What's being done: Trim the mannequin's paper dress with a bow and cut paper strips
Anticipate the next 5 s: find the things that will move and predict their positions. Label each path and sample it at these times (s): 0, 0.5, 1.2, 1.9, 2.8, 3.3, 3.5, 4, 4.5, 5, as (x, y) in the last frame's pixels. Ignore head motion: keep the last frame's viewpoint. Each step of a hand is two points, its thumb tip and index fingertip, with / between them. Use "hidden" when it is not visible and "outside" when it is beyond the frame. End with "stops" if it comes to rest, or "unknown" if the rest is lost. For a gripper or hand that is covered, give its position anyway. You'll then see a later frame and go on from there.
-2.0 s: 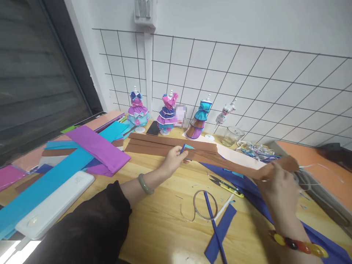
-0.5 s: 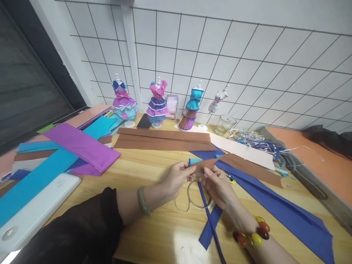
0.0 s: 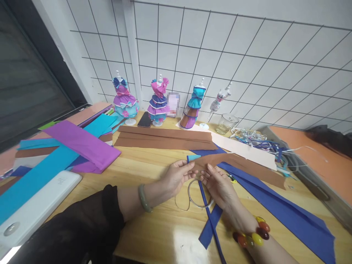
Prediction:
small turquoise and navy paper squares: (193, 158) (194, 159) (192, 162) (189, 165) (188, 167) (188, 166) (188, 165) (189, 164) (189, 165) (190, 175)
left hand: (194, 164)/(195, 164) (196, 165)/(197, 167) (201, 168)/(199, 167) (200, 168)/(200, 166) (199, 171)/(198, 171) (197, 164)/(196, 166) (198, 165)/(197, 168) (200, 169)/(198, 170) stops
right hand: (208, 167)/(209, 167) (207, 166)/(204, 169) (203, 171)/(203, 170) (203, 170)/(204, 168) (202, 170)/(204, 168) (205, 167)/(205, 167) (205, 167)/(207, 172) (203, 169)/(205, 169) stops

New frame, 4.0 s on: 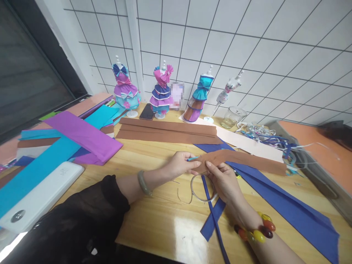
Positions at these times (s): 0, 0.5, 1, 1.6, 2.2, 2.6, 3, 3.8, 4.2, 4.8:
long brown paper strip: (239, 158) (238, 157) (239, 157) (239, 158) (240, 158) (240, 157) (239, 157) (232, 156) stops
small turquoise and navy paper squares: (193, 158) (192, 160) (193, 170) (191, 161) hidden hidden hidden hidden hidden hidden
yellow-handled thread snips: (237, 174) (237, 174) (237, 174) (237, 174) (237, 174) (237, 174) (237, 174) (217, 164) (217, 162) (210, 164)
left hand: (205, 164)/(202, 164) (203, 163)/(203, 167) (203, 162)/(202, 167) (203, 165)/(203, 167) (202, 163)/(201, 165) (201, 162)/(202, 164) (202, 163)/(203, 165) (194, 153)/(194, 154) (193, 154)/(195, 153) (196, 153)/(196, 154)
right hand: (208, 163)/(209, 164) (206, 164)/(207, 162) (207, 165)/(208, 161) (203, 167)/(206, 167) (205, 164)/(206, 165) (206, 164)/(206, 163) (207, 164)/(208, 161) (220, 168)/(215, 165) (222, 166)/(214, 159) (210, 164)/(210, 175)

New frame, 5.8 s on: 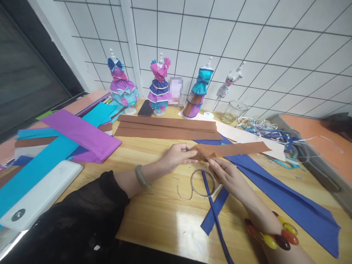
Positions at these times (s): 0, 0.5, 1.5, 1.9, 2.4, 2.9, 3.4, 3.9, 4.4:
yellow-handled thread snips: (206, 158) (205, 157) (206, 158) (205, 158) (205, 158) (204, 158) (206, 156) (218, 152) (220, 154)
left hand: (200, 152)/(198, 153) (200, 152)/(200, 153) (202, 155)/(200, 156) (203, 155)/(200, 156) (203, 156)/(201, 158) (205, 159)/(202, 160) (205, 159)/(202, 160) (198, 154)/(199, 154) (201, 158)/(202, 158)
right hand: (209, 161)/(212, 172) (209, 160)/(216, 173) (209, 161)/(215, 173) (209, 160)/(216, 173) (209, 161)/(215, 173) (208, 161)/(215, 173) (210, 159)/(214, 172) (219, 156)/(219, 151) (203, 164)/(204, 165)

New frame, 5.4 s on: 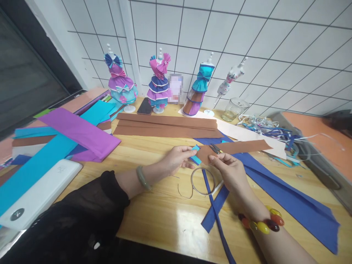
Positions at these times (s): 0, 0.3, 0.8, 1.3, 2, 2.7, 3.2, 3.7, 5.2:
small turquoise and navy paper squares: (196, 155) (195, 153) (196, 157) (199, 156) (199, 153) (200, 152) (200, 151) (201, 150) (203, 161)
small brown paper square: (205, 155) (215, 152) (199, 165) (200, 163) (201, 162) (201, 160) (201, 160) (201, 160) hidden
left hand: (198, 152)/(199, 155) (198, 152)/(197, 153) (205, 165)/(205, 157) (205, 169)/(206, 154) (205, 157)/(203, 155) (202, 159)/(202, 160) (203, 159)/(199, 161) (202, 157)/(198, 156) (203, 159)/(201, 152)
right hand: (210, 158)/(214, 160) (218, 154)/(218, 153) (204, 165)/(202, 164) (205, 163)/(204, 163) (205, 161)/(205, 161) (206, 161)/(206, 162) (206, 161)/(208, 162) stops

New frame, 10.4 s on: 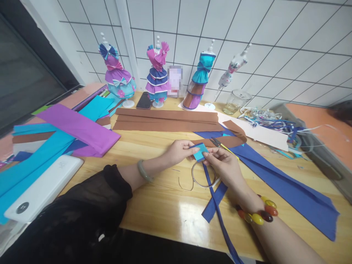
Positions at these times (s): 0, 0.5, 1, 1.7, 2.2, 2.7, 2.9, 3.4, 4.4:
left hand: (200, 150)/(198, 152) (200, 149)/(200, 145) (199, 148)/(199, 144) (197, 142)/(199, 141) (202, 152)/(202, 151) (202, 152)/(199, 152) (202, 152)/(199, 152) (202, 152)/(201, 151) (196, 150)/(199, 149)
right hand: (204, 153)/(205, 152) (207, 154)/(205, 147) (202, 162)/(199, 151) (207, 154)/(206, 150) (207, 153)/(205, 150) (206, 155)/(204, 149) (205, 155)/(205, 150) (207, 155)/(206, 151) (209, 156)/(204, 153)

